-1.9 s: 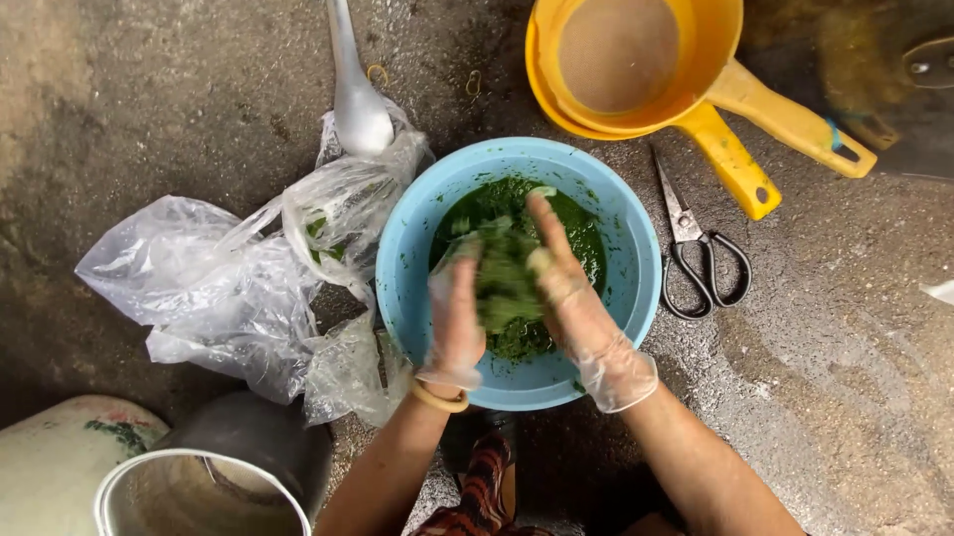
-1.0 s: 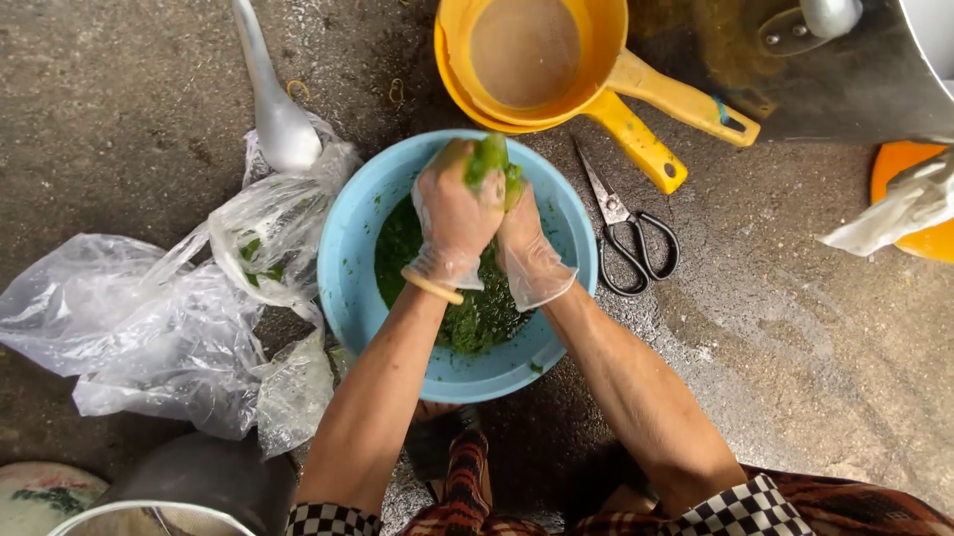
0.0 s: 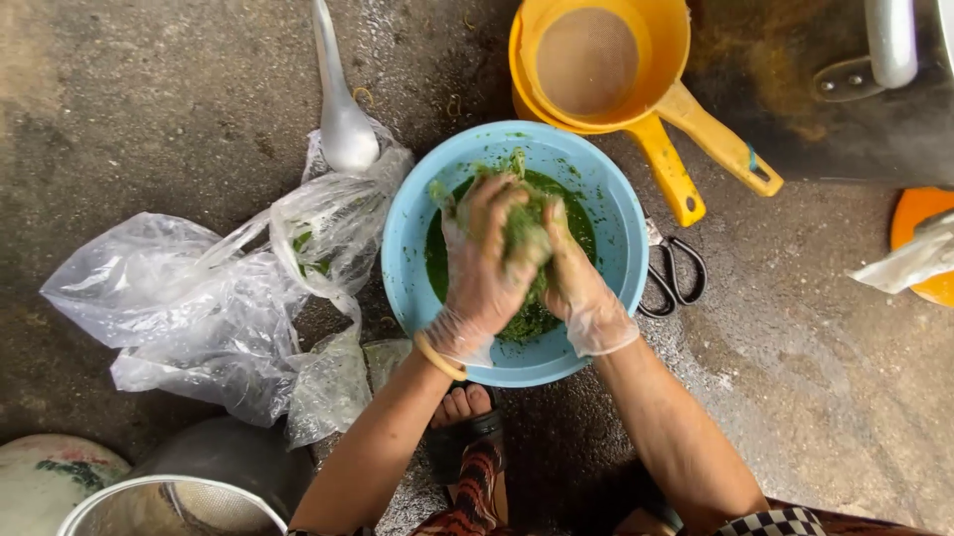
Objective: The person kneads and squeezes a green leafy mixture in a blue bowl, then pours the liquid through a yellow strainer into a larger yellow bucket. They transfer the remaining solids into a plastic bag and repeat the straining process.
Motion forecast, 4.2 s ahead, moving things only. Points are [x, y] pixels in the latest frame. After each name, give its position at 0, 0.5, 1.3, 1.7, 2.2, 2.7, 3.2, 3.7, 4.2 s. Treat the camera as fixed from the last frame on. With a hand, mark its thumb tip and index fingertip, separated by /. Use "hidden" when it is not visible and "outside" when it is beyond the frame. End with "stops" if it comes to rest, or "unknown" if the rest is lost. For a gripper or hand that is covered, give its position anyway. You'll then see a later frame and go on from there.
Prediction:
metal ladle: [340, 107] [340, 107] [342, 57] outside stops
clear plastic bag with green leaves: [335, 220] [335, 220] [335, 220] [347, 164] [305, 111] [308, 74] [360, 91] [377, 74] [363, 57]
clump of green leaf pulp: [522, 235] [547, 237] [540, 264] [558, 254] [444, 181] [323, 86] [354, 73] stops
left hand: [542, 214]/[526, 196] [576, 236]/[568, 203] [360, 111]/[303, 42] [335, 130]/[298, 105] [274, 72]/[236, 22] [205, 79]/[238, 56] [284, 127]/[264, 31] [303, 76]/[309, 6] [513, 221]/[519, 184]
right hand: [533, 205]/[499, 199] [551, 270]/[516, 224] [558, 319]/[554, 233] [560, 310]/[555, 227] [462, 221]/[451, 156] [360, 33]/[362, 45] [359, 170]/[401, 174] [416, 122]/[413, 84] [504, 255]/[509, 230]

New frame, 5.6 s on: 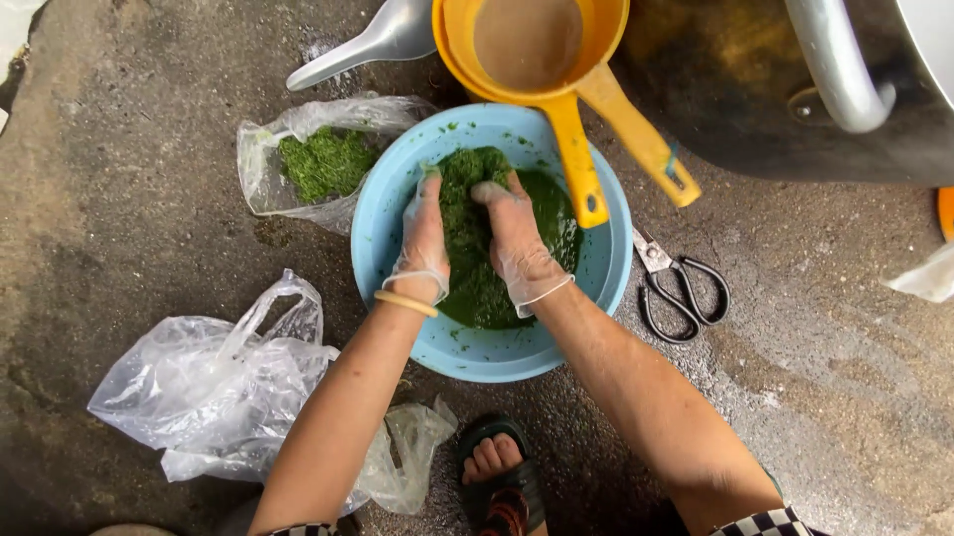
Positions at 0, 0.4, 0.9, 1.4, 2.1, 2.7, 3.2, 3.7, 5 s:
clump of green leaf pulp: [467, 194] [485, 194] [479, 176] [478, 190] [489, 169] [486, 205] [312, 139] [313, 165] [334, 156]
left hand: [441, 171]/[427, 178] [464, 165]/[457, 146] [504, 166]/[476, 149] [450, 154]/[465, 151] [472, 197]/[483, 133] [442, 193]/[431, 165] [347, 226]/[346, 221] [288, 201]/[256, 153] [471, 285]/[476, 261]
right hand: [469, 179]/[502, 160] [510, 149]/[512, 147] [486, 195]/[503, 168] [483, 159]/[514, 153] [491, 196]/[495, 153] [515, 181]/[544, 174] [312, 178]/[306, 158] [379, 143]/[364, 140] [479, 263]/[496, 259]

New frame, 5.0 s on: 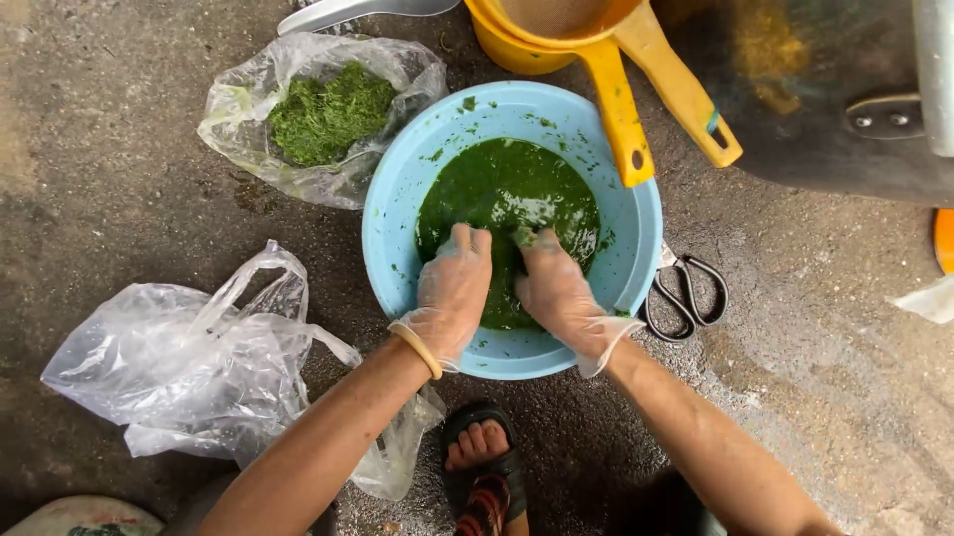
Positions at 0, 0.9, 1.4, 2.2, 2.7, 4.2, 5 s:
light blue plastic bowl: [511, 231] [511, 231] [511, 231] [528, 243] [446, 278] [253, 22] [221, 4]
yellow strainer with handle: [563, 9] [563, 9] [563, 9] [563, 9] outside [550, 120] [539, 119]
left hand: [469, 268]/[476, 244] [490, 305]/[488, 261] [482, 302]/[482, 283] [433, 305]/[395, 267] [359, 357]/[299, 306] [232, 319]/[152, 207] [183, 250]/[130, 187]
right hand: [483, 247]/[498, 243] [501, 188]/[521, 201] [507, 210]/[504, 224] [319, 165]/[289, 91] [605, 128]/[658, 19] [623, 248]/[642, 180] [599, 252]/[624, 182]

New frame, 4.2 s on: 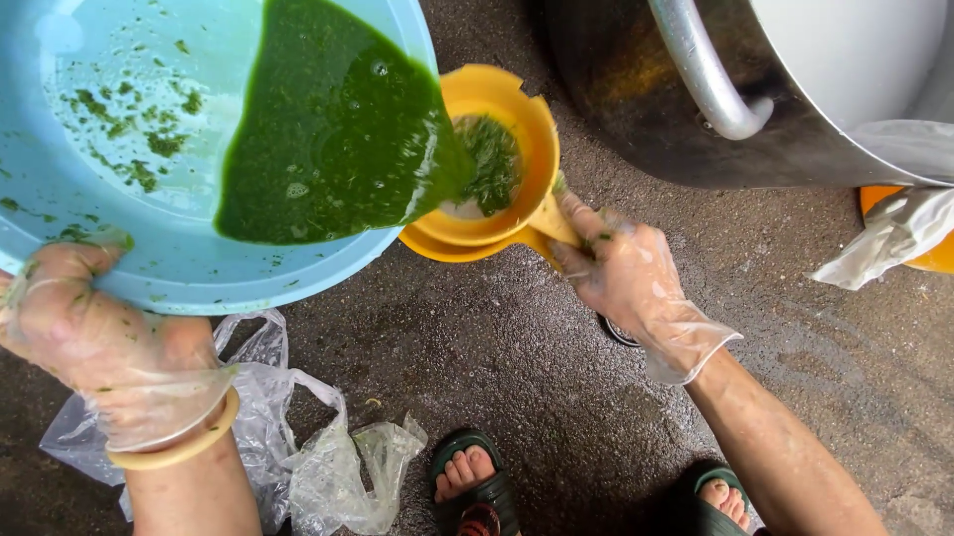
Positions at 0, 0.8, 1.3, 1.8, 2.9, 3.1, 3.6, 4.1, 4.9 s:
light blue plastic bowl: [186, 104] [153, 94] [159, 105] [175, 121] [153, 338] [330, 408] [463, 376] stops
yellow strainer with handle: [470, 155] [453, 155] [431, 179] [435, 185] [447, 174] [452, 147] [467, 154] [454, 176] [441, 189]
left hand: [184, 341]/[121, 259] [136, 282]/[102, 244] [136, 271]/[97, 261] [108, 286]/[100, 336] [106, 499]/[65, 487] [218, 454]/[178, 382] [368, 323]/[348, 244] [523, 271]/[519, 252] [423, 286]/[448, 296]
right hand: [549, 256]/[555, 196] [521, 260]/[531, 197] [521, 263]/[524, 205] [523, 269]/[520, 213] [540, 262]/[534, 205] [549, 253]/[542, 193] [545, 274]/[547, 221] [483, 334]/[495, 256] [495, 267]/[481, 280]

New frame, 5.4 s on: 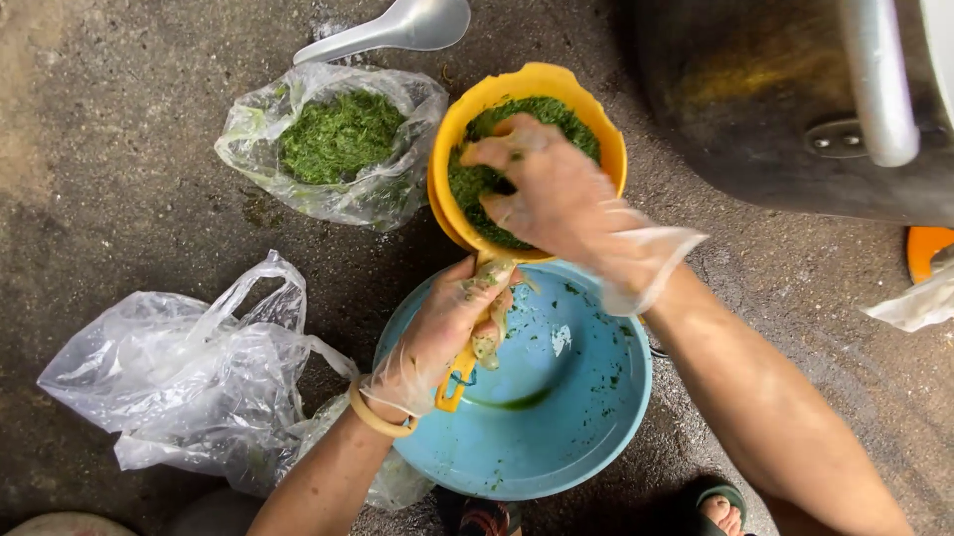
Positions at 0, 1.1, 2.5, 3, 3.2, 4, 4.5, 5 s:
yellow strainer with handle: [529, 161] [521, 154] [504, 137] [502, 137] [506, 147] [497, 150] [501, 163] [495, 127]
left hand: [505, 267]/[519, 274] [493, 273]/[508, 286] [484, 266]/[498, 265] [481, 269]/[495, 270] [482, 271]/[497, 272] [485, 275]/[499, 285] [482, 279]/[496, 278] [492, 250]/[505, 252]
right hand: [487, 209]/[471, 151] [465, 115]/[476, 108] [460, 172]/[463, 176] [453, 176]/[466, 185] [453, 186]/[470, 199] [440, 205]/[442, 162] [467, 196]/[443, 128] [434, 158]/[434, 158]

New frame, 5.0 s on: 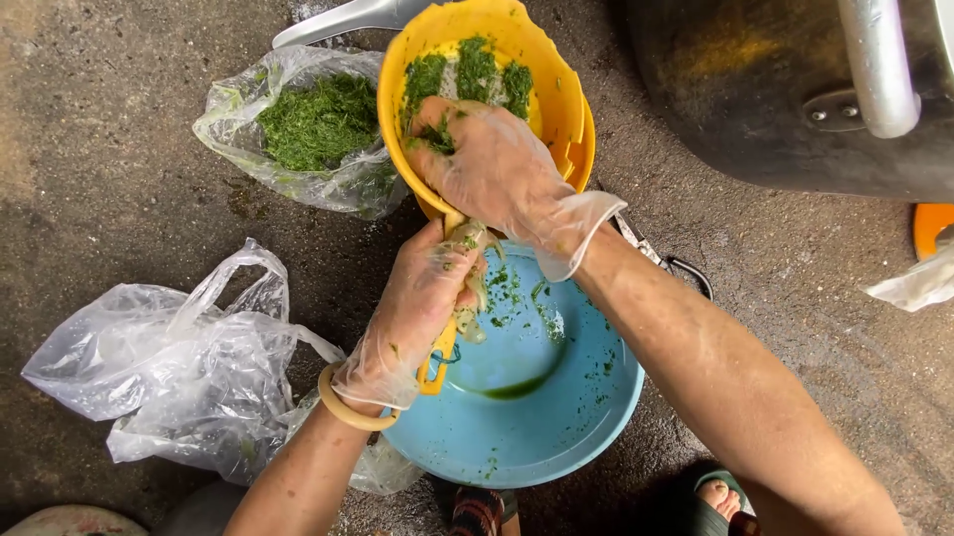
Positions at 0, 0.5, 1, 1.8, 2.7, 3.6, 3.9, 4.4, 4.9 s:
yellow strainer with handle: [481, 107] [487, 113] [484, 116] [535, 391] [565, 381] stops
white straining cloth: [914, 281] [914, 281] [914, 281] [914, 281] [914, 281] [914, 281] [914, 281] outside outside
left hand: [479, 237]/[494, 239] [482, 245]/[494, 245] [472, 252]/[487, 248] [467, 420]/[450, 374] [452, 342]/[437, 278] [483, 339]/[448, 368] [652, 383]/[641, 358] [867, 311]/[866, 299] [708, 420]/[725, 417]
right hand: [414, 142]/[416, 142] [419, 132]/[440, 155] [422, 141]/[436, 151] [593, 228]/[591, 209] [589, 226]/[588, 216] outside [944, 256]/[952, 259] [933, 299]/[903, 275] [873, 297]/[853, 295]

